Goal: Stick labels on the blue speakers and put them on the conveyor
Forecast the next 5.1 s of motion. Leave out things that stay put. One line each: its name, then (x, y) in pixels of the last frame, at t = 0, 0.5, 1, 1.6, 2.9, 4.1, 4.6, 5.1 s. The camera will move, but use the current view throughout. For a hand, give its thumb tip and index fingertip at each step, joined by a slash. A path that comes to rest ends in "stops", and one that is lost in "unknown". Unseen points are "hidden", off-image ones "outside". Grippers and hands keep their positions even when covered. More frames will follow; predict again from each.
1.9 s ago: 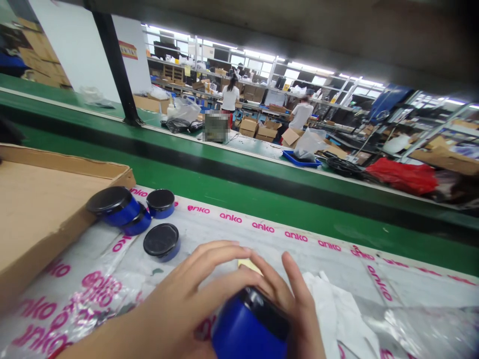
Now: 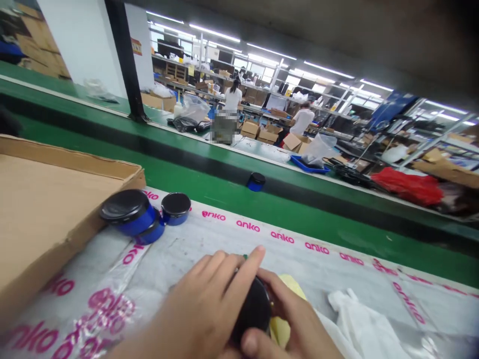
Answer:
blue speaker with black base: (256, 182) (256, 182) (256, 182) (256, 182) (237, 172) (248, 181) stops
blue speaker with black base: (252, 309) (271, 294) (296, 318) (281, 304) hidden (283, 333) (285, 321) (284, 327)
left hand: (246, 323)/(265, 254) (260, 340)/(264, 256) (265, 345)/(285, 279) (240, 307)/(276, 267) unknown

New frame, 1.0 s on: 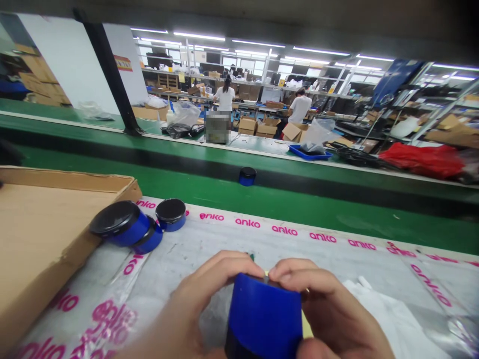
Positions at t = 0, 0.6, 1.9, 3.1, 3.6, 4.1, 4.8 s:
blue speaker with black base: (247, 177) (247, 177) (231, 171) (231, 179) stops
blue speaker with black base: (264, 319) (254, 305) hidden (261, 335) (264, 322) (264, 328) (274, 330)
left hand: (258, 347)/(269, 276) (235, 309)/(262, 264) unknown
right hand: outside/(284, 287) (277, 293)/(272, 259) (227, 183)/(225, 175) (312, 279)/(277, 280) unknown

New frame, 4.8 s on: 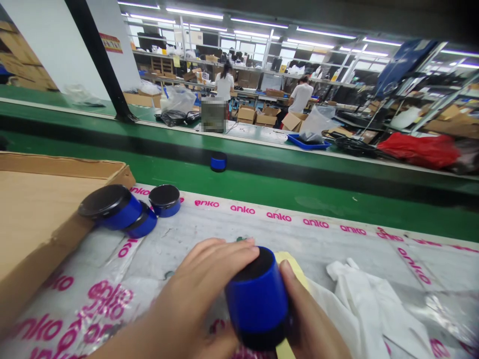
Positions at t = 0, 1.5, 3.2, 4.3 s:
blue speaker with black base: (257, 298) (261, 310) (249, 305) (262, 290)
left hand: (262, 318)/(267, 246) (258, 358)/(263, 267) outside/(250, 259) (246, 335)/(261, 257)

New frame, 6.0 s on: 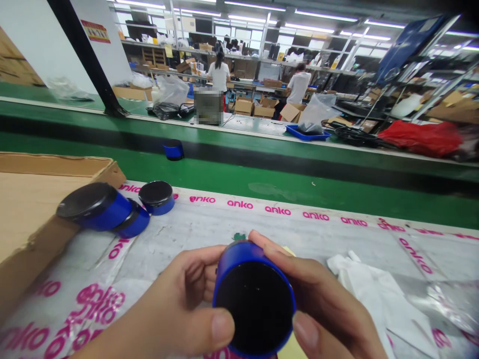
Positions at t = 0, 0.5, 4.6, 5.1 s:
blue speaker with black base: (253, 299) (256, 298) (248, 289) (231, 266)
left hand: (248, 327)/(264, 253) (248, 346)/(247, 258) outside/(233, 246) (234, 302)/(212, 229)

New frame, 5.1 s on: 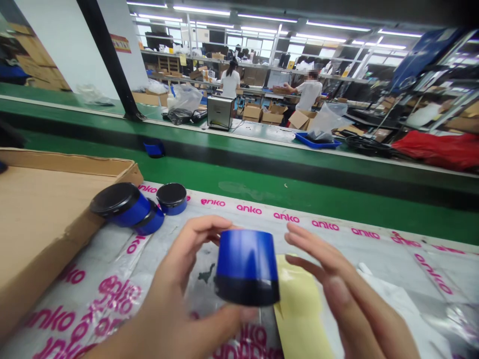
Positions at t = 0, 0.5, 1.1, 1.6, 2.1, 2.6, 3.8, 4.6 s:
blue speaker with black base: (248, 266) (257, 313) (249, 319) stops
yellow label sheet: (299, 309) (297, 314) (288, 319) (310, 306) (313, 341) (303, 340) (291, 331) (311, 325)
left hand: (249, 301)/(230, 231) outside/(261, 252) (262, 297)/(268, 275) (321, 330)/(335, 309) (322, 322)/outside (312, 318)/(336, 333) (300, 296)/(295, 335) (257, 276)/(254, 243)
right hand: (316, 274)/(291, 238) (295, 270)/(282, 248) (279, 284)/(266, 250) unknown

